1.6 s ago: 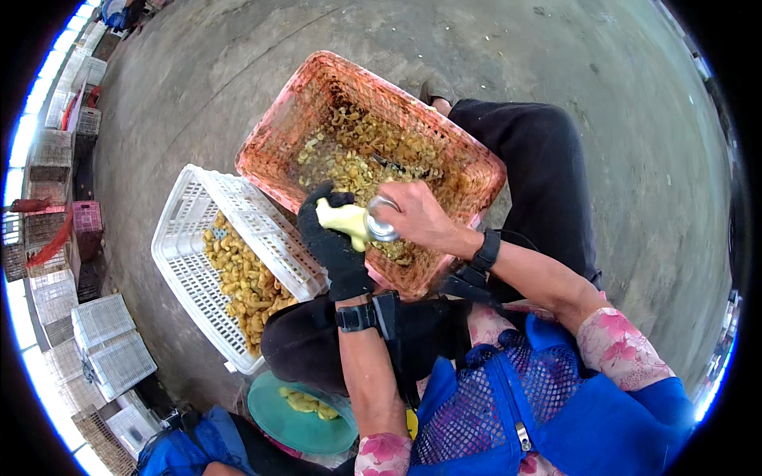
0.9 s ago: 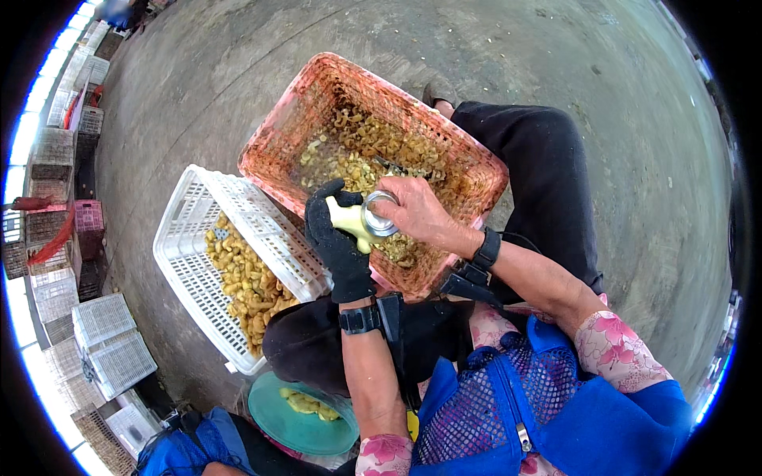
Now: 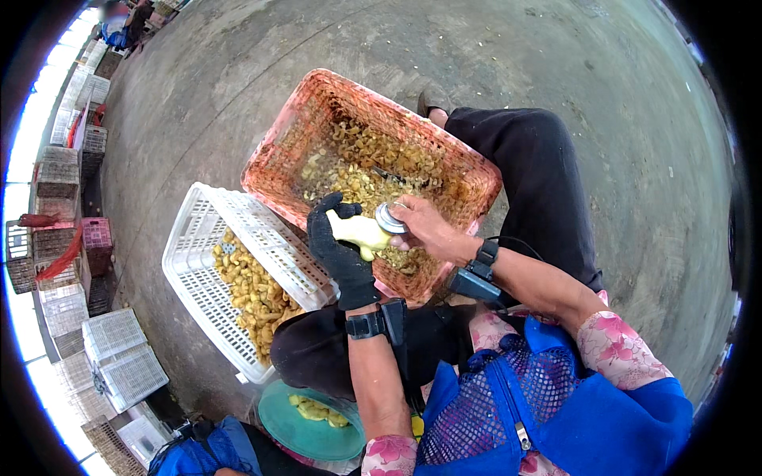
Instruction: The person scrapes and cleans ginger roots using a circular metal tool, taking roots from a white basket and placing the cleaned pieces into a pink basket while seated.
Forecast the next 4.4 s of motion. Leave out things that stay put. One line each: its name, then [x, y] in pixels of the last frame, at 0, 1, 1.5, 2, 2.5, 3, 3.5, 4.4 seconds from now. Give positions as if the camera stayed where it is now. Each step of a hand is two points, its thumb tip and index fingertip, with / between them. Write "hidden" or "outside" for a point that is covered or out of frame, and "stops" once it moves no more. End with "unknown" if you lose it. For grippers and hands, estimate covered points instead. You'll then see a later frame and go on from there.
pale yellow peeled ginger root: [360, 231] [378, 223] [379, 231] [374, 231] [370, 220] [366, 233] [347, 242] [343, 249]
circular metal scraper: [392, 218] [407, 204] [407, 198] [403, 219] [401, 197] [375, 198] [386, 236] [420, 244]
left hand: [330, 212]/[339, 195] [362, 203]/[351, 191] [359, 213]/[369, 207] [355, 208]/[362, 197] [344, 206]/[345, 188] [326, 217]/[343, 207] [313, 228]/[326, 227] [303, 229]/[316, 240]
right hand: [394, 203]/[394, 212] [409, 191]/[409, 197] [412, 184]/[409, 193] [404, 204]/[408, 210] [406, 183]/[401, 191] [389, 182]/[385, 189] [386, 222]/[391, 222] [414, 224]/[422, 215]

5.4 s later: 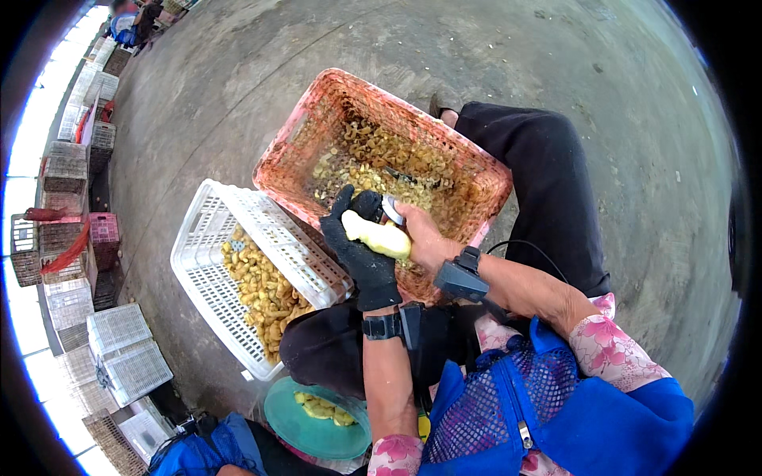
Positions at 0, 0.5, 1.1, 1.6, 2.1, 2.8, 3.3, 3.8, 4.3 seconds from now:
pale yellow peeled ginger root: [376, 234] [365, 237] [346, 240] [352, 239] [351, 238] [354, 240] [349, 239] [355, 240] [357, 237]
circular metal scraper: [393, 211] [400, 219] [419, 238] [392, 239] [403, 263] [397, 246] [398, 236] [389, 240] [398, 245]
left hand: [343, 207]/[352, 187] [334, 216]/[332, 200] [314, 230]/[318, 209] [322, 222]/[327, 197] [313, 229]/[315, 207] [316, 228]/[319, 208] [313, 227]/[317, 206] [329, 221]/[329, 205] [325, 220]/[332, 207]
right hand: [396, 200]/[386, 205] [402, 201]/[400, 211] [419, 225]/[427, 231] [393, 224]/[391, 234] [401, 248]/[404, 256] [397, 234]/[399, 242] [401, 223]/[404, 235] [394, 226]/[380, 236] [401, 232]/[387, 237]

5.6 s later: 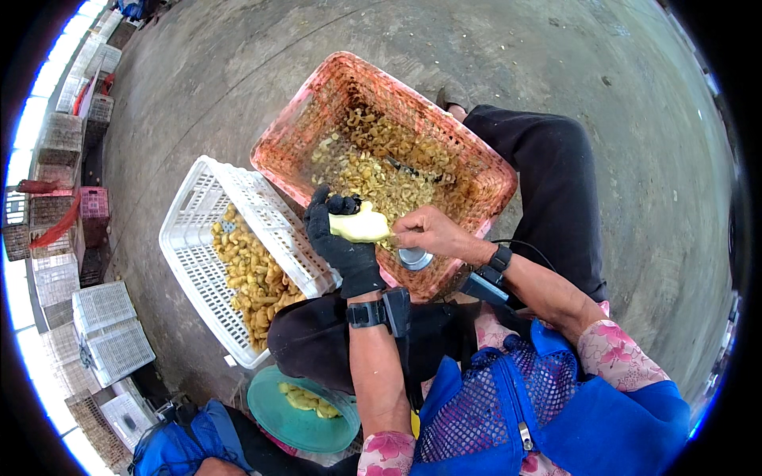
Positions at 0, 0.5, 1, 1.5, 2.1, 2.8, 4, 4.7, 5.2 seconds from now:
pale yellow peeled ginger root: [360, 225] [358, 229] [384, 231] [382, 246] [399, 251] [411, 237] [427, 234] [428, 226] [441, 219]
circular metal scraper: [414, 253] [431, 229] [428, 250] [428, 254] [429, 221] [430, 205] [427, 204] [421, 183] [433, 169]
left hand: [323, 205]/[328, 186] [323, 205]/[329, 190] [344, 199]/[376, 177] [401, 235]/[391, 216] [425, 244]/[416, 223] [441, 244]/[430, 225] [449, 252]/[443, 247] [437, 243]/[411, 200] [458, 241]/[438, 211]
right hand: [402, 240]/[404, 237] [419, 207]/[417, 218] [409, 229]/[412, 238] [412, 234]/[419, 238] [426, 213]/[422, 210] [431, 195]/[434, 190] [432, 185]/[436, 179] [432, 168]/[423, 176] [440, 155]/[434, 164]

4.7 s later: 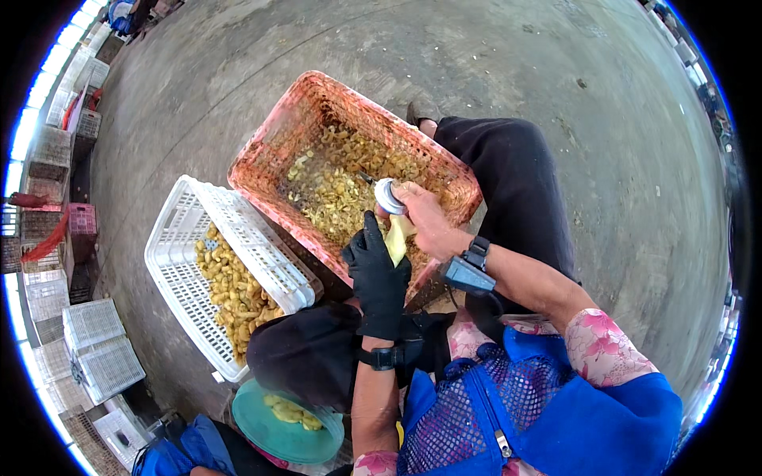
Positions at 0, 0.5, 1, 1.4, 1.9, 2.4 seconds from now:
circular metal scraper: [389, 196] [401, 183] [390, 187] [401, 201] [399, 230] [398, 225]
left hand: [407, 255]/[379, 214] [425, 252]/[406, 223] [374, 229]/[410, 226] [366, 230]/[403, 223] [370, 230]/[402, 227] [363, 230]/[397, 226]
right hand: [399, 182]/[391, 190] [407, 169]/[401, 178] [394, 173]/[390, 183] [403, 188]/[407, 192] [397, 222]/[407, 216] [402, 207]/[406, 200]

